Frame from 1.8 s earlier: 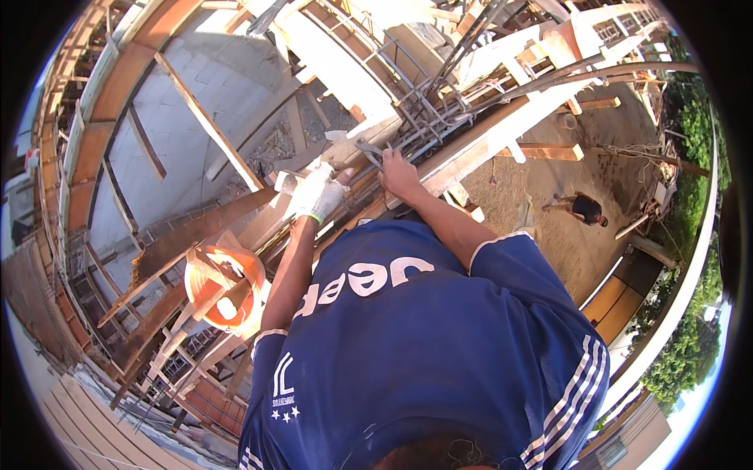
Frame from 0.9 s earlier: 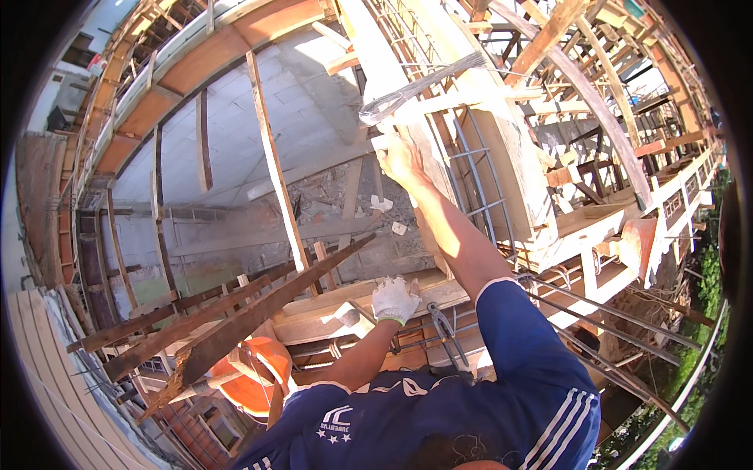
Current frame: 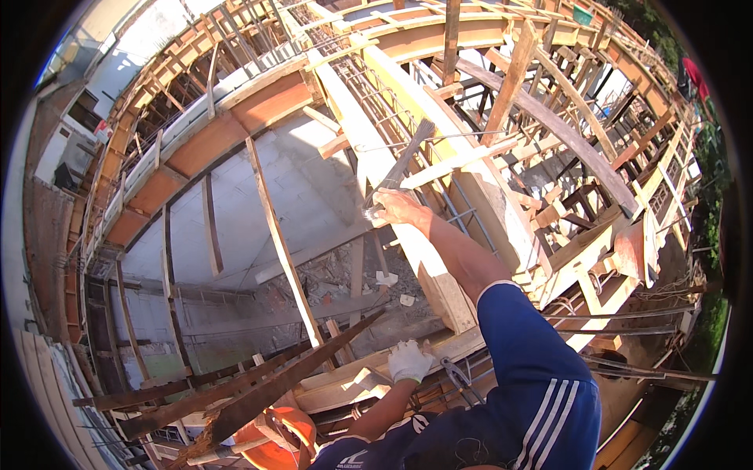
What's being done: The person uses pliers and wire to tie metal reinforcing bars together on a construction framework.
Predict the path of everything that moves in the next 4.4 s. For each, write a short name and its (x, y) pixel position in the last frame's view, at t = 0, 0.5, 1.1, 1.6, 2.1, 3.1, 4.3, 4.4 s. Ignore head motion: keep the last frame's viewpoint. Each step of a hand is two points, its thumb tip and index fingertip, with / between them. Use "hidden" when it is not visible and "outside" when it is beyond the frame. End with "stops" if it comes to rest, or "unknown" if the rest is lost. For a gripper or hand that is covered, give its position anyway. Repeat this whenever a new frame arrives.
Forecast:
bundle of grey tie wire: (398, 170) (406, 331) (368, 399) (357, 410) (351, 426) (346, 444) (346, 417) (347, 419)
left hand: (427, 343)/(412, 346) (372, 300)/(421, 297) (364, 388)/(381, 375) (348, 390)/(360, 373) (349, 411)/(355, 387) (346, 422)/(348, 392) (357, 387)/(354, 364) (359, 389)/(357, 365)
right hand: (379, 213)/(375, 199) (444, 415)/(435, 392) (450, 451)/(445, 449) (437, 458)/(430, 454) (434, 464)/(422, 451) (434, 434)/(426, 429) (471, 439)/(447, 424) (471, 436)/(449, 420)

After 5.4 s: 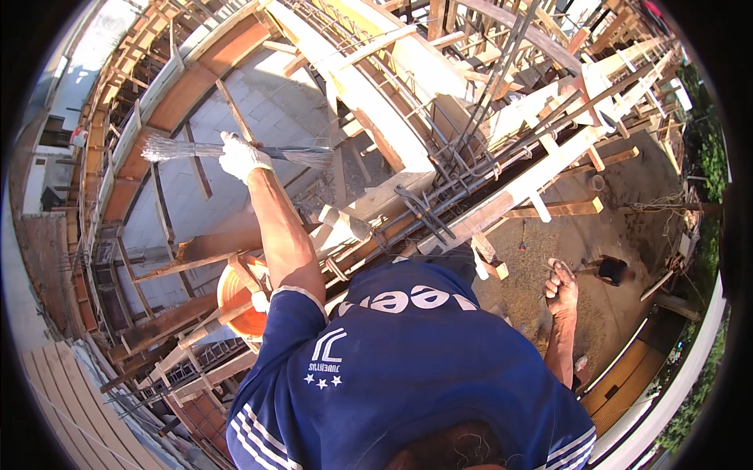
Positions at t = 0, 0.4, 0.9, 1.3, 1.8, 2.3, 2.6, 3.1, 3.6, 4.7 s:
bundle of grey tie wire: (235, 150) (402, 73) (414, 93) stops
single strand of tie wire: (544, 268) (548, 279) (556, 299) (488, 271) (464, 272) (469, 220) (468, 229) (460, 237) (456, 224) (458, 200)
left hand: (230, 132)/(241, 138) (397, 85)/(389, 79) (421, 159)/(421, 164) (482, 200)/(499, 224) (455, 195)/(456, 215) (468, 219)/(473, 234) (471, 256)/(476, 253) (454, 241)/(452, 234) (434, 220)/(436, 215) (439, 189)/(435, 188)
right hand: (556, 263)/(550, 258) (585, 316)/(583, 303) (555, 295)/(558, 274) (505, 304)/(497, 288) (486, 334)/(485, 334) (489, 318)/(497, 282) (475, 217)/(470, 209) (459, 241)/(457, 236) (469, 240)/(469, 232) (471, 219)/(473, 212)

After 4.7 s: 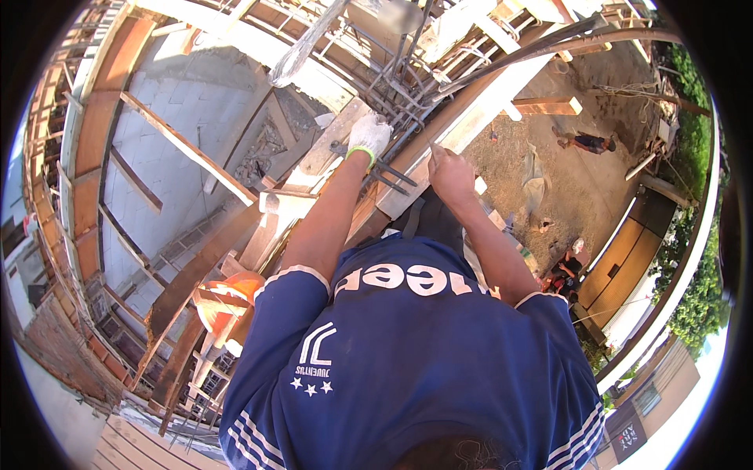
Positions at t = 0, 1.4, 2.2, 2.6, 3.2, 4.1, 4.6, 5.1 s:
left hand: (386, 127)/(382, 124) (389, 109)/(391, 119) (374, 120)/(368, 116) (382, 120)/(381, 115) (389, 119)/(384, 114) (404, 128)/(396, 127) (406, 134)/(406, 138) (393, 127)/(399, 130)
right hand: (433, 158)/(433, 148) (426, 134)/(428, 135) (434, 131)/(433, 131) (436, 127)/(434, 128) (435, 128)/(431, 128) (413, 131)/(412, 133) (419, 137)/(417, 139) (430, 148)/(428, 147)

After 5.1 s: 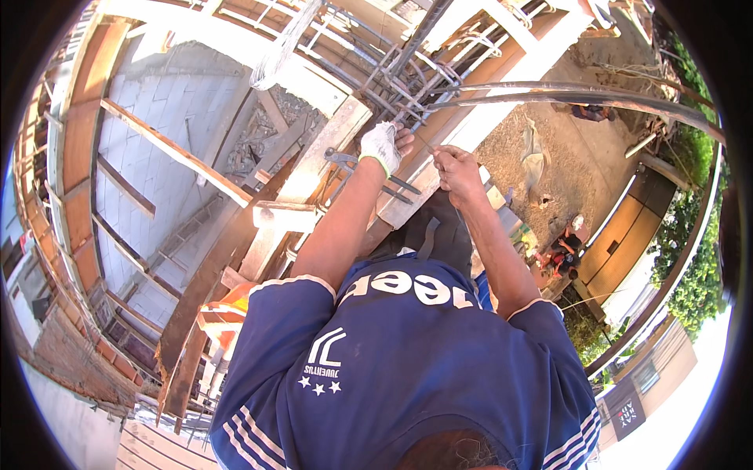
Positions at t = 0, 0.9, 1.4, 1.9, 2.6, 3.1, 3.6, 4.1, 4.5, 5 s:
black-handled pliers: (369, 174) (369, 174) (369, 174) (356, 166) (437, 148) (431, 140) (426, 157) stops
single strand of tie wire: (424, 143) (410, 160) (428, 159) (409, 130) (407, 129) (401, 122) stops
left hand: (392, 122)/(399, 125) (404, 121)/(408, 126) (403, 116)/(408, 124) (410, 132)/(411, 133) (407, 127)/(412, 131) (411, 135)/(415, 139) (425, 120)/(433, 130) (429, 128)/(435, 136) stops
right hand: (435, 151)/(432, 147) (402, 172)/(407, 159) (440, 184)/(438, 161) (393, 196)/(394, 182) (455, 175)/(459, 172) (460, 167)/(462, 161) (439, 185)/(448, 171) (438, 181)/(446, 187) (449, 193)/(468, 173) (451, 197)/(472, 174)

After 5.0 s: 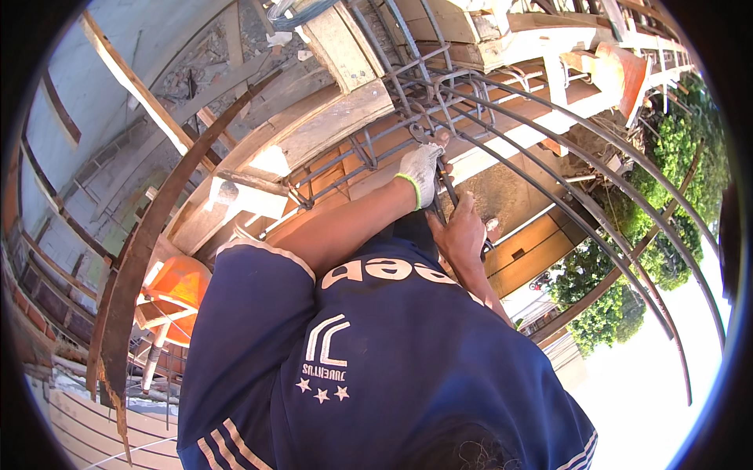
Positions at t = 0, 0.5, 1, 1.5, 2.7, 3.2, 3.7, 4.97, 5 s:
black-handled pliers: (442, 182) (445, 187) (438, 186) (430, 177) (416, 175) (414, 176) (411, 174) (415, 179) (414, 180)
left hand: (443, 140)/(441, 151) (446, 138)/(443, 156) (438, 146)/(434, 161) (431, 140)/(429, 151) (405, 129)/(391, 127) (414, 113)/(406, 124) (407, 87)/(407, 112) (403, 118)/(402, 120) (400, 121)/(400, 120)
right hand: (434, 215)/(459, 199) (436, 211)/(460, 199) (436, 204)/(436, 202) (431, 204)/(429, 199) (425, 199)/(412, 194) (419, 205)/(407, 194) (421, 201)/(411, 184) (427, 202)/(419, 197) (426, 205)/(420, 199)

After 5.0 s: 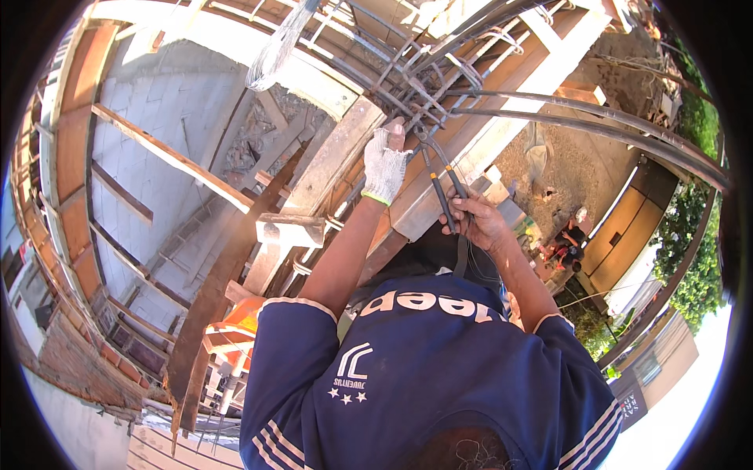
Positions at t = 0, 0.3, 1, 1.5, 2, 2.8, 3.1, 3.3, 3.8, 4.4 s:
black-handled pliers: (442, 179) (448, 169) (452, 167) (463, 170) (453, 166) (458, 167) (455, 163) (454, 162) (454, 164) (451, 171)
left hand: (399, 126)/(406, 126) (426, 145)/(430, 151) (430, 134)/(438, 143) (451, 130)/(452, 136) (373, 66)/(372, 52) (409, 36)/(399, 26) (398, 46)/(390, 29) (368, 78)/(387, 46) (362, 69)/(394, 45) (362, 72)/(393, 47)
right hand: (460, 200)/(453, 196) (469, 199)/(460, 192) (469, 188)/(467, 190) (463, 201)/(474, 162) (476, 180)/(466, 183) (473, 193)/(472, 191) (471, 187)/(470, 191) (471, 183)/(472, 190) (469, 182)/(469, 188) (460, 213)/(474, 192)

